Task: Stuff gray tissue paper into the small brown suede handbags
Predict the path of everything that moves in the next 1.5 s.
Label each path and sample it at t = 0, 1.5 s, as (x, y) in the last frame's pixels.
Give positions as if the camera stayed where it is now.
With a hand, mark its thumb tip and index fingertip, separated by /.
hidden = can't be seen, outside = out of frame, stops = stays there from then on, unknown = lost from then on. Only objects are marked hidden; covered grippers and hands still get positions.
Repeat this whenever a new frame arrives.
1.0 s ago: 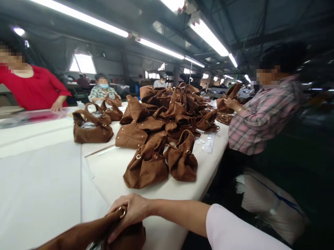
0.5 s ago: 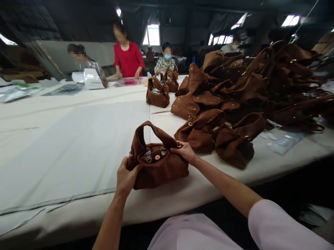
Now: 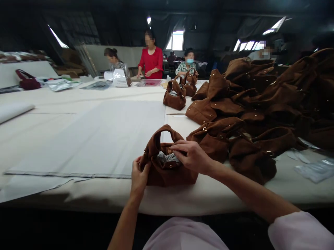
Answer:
small brown suede handbag: (170, 164) (172, 187)
left hand: (148, 160)/(143, 157) (175, 183)/(160, 160)
right hand: (174, 152)/(169, 151) (168, 171)/(165, 175)

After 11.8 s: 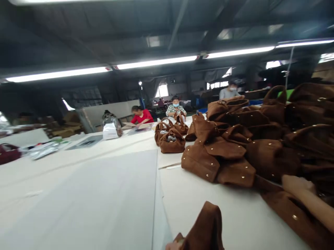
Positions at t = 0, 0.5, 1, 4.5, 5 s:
coiled strap with white wrap and metal clasps: hidden hidden (265, 189) (231, 236) (228, 208)

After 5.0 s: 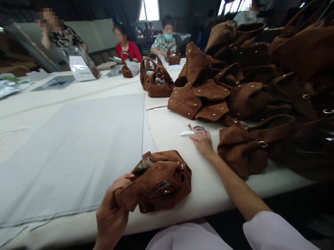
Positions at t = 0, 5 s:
small brown suede handbag: (159, 182) (179, 169)
gray tissue paper sheet: (78, 153) (48, 218)
left hand: (133, 192)/(129, 182) (104, 193)/(113, 184)
right hand: (192, 139)/(188, 139) (145, 218)/(124, 196)

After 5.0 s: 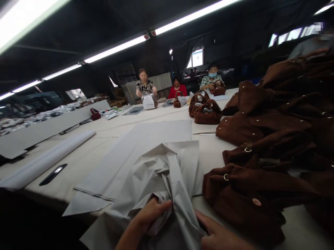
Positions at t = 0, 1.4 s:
gray tissue paper sheet: (159, 194) outside
left hand: (170, 199)/(171, 195) (222, 247)/(240, 229)
right hand: (209, 249)/(183, 211) outside

